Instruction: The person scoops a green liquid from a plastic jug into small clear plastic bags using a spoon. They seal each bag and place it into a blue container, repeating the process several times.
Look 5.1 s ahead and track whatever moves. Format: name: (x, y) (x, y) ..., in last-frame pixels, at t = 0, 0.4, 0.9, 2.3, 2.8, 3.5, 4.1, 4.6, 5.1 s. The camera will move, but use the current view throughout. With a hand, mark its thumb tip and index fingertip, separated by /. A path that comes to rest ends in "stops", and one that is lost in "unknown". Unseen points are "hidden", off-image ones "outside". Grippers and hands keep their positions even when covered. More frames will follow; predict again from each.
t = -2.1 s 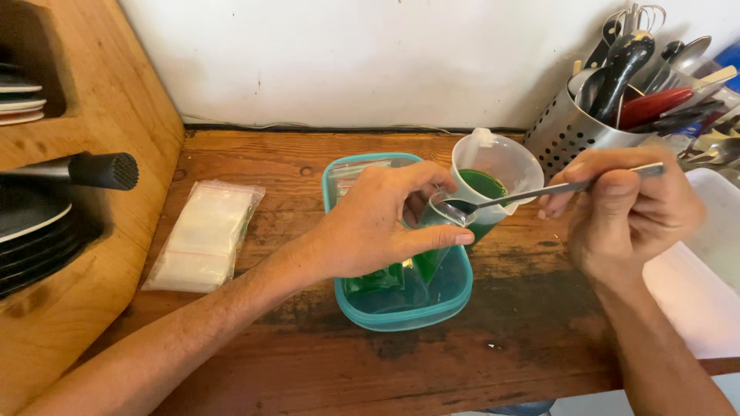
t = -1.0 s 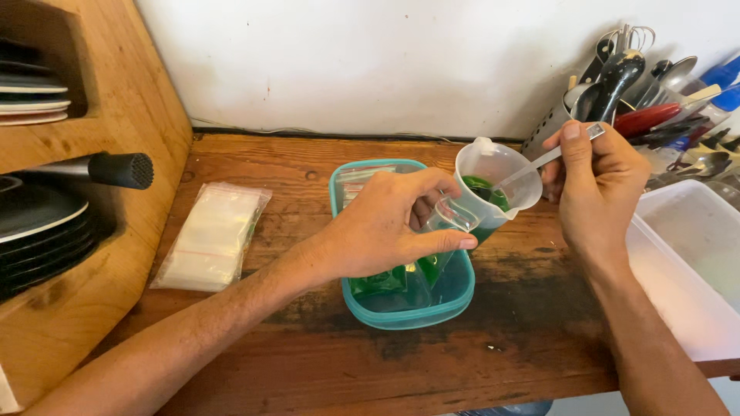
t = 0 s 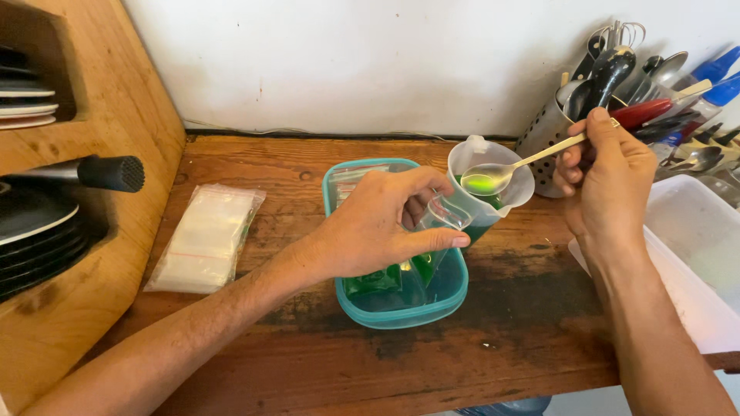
metal spoon: (539, 156) (548, 156) (527, 171) (567, 141) (527, 161) (531, 158) (552, 154) (544, 166) (543, 193)
right hand: (597, 110)/(574, 135) (611, 105)/(586, 134) (589, 114)/(563, 144) (650, 103)/(608, 125) (562, 117)/(541, 145) (589, 113)/(568, 138) (619, 108)/(591, 134) (620, 113)/(584, 141) (612, 182)/(582, 176)

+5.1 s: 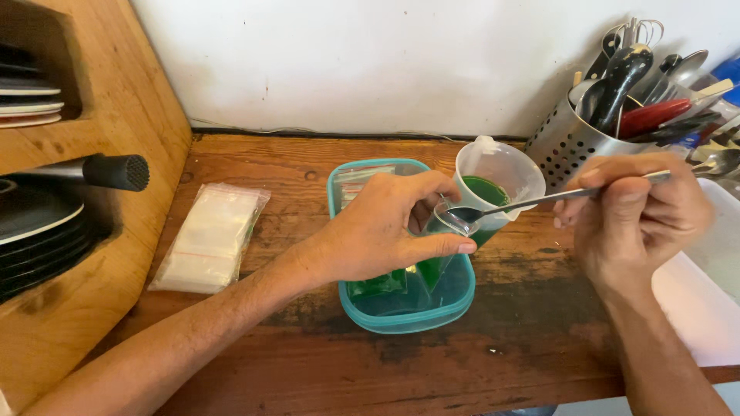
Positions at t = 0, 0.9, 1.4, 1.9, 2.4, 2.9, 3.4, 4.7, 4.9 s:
metal spoon: (555, 196) (546, 165) (545, 164) (550, 160) (560, 165) (577, 185) (545, 163) (556, 165) (545, 172)
right hand: (630, 186)/(596, 179) (599, 118)/(570, 144) (608, 114)/(576, 142) (616, 113)/(590, 137) (643, 111)/(609, 140) (688, 165)/(639, 167) (615, 114)/(582, 144) (623, 116)/(599, 140) (621, 119)/(592, 148)

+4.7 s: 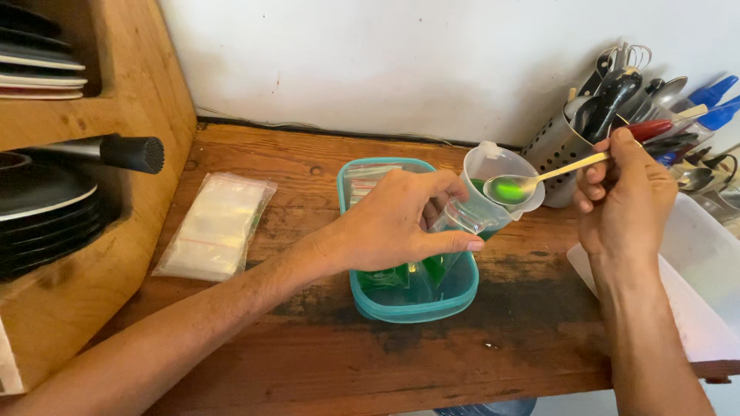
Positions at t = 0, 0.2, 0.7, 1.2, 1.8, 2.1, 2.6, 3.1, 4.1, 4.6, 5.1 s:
metal spoon: (560, 172) (552, 178) (584, 208) (551, 175) (527, 171) (515, 169) stops
small zip bag with green liquid: (446, 243) (447, 243) (446, 244) (449, 235) (448, 205) (440, 203) (436, 206) (415, 236) (392, 252) (383, 250) (384, 248)
left hand: (480, 246)/(466, 206) (479, 249)/(472, 200) (480, 250)/(469, 209) (483, 244)/(468, 201) (489, 205)/(457, 169) (478, 207)/(451, 161) (458, 197)/(467, 172) (428, 223)/(432, 211) (383, 240)/(382, 242) (383, 225)/(378, 225) (385, 226)/(378, 233)
right hand: (621, 131)/(599, 151) (621, 133)/(594, 159) (681, 212)/(633, 204) (587, 138)/(572, 159) (475, 198)/(500, 178) (460, 191)/(465, 190) (480, 185)/(471, 184) (453, 221)/(455, 225) (423, 238)/(416, 228) (390, 364)/(414, 307) (391, 347)/(417, 312)

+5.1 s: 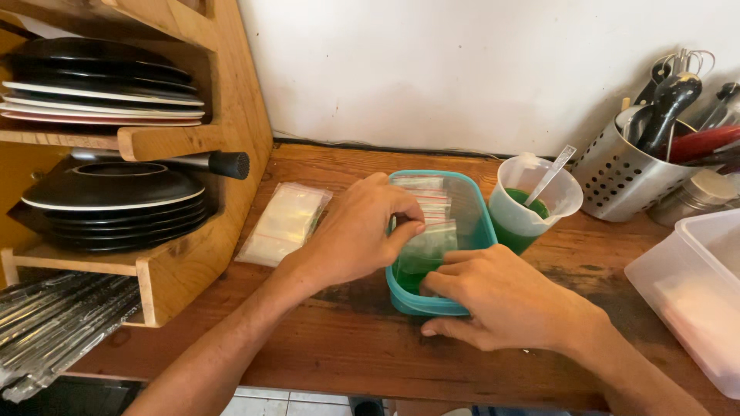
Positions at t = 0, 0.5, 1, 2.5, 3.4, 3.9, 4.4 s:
left hand: (418, 226)/(412, 232) (412, 222)/(406, 224) (396, 191)/(402, 165) (438, 199)/(433, 176) (441, 204)/(434, 181) stops
right hand: (422, 334)/(447, 306) (423, 343)/(418, 290) (448, 376)/(420, 294) outside/(708, 282) outside outside outside

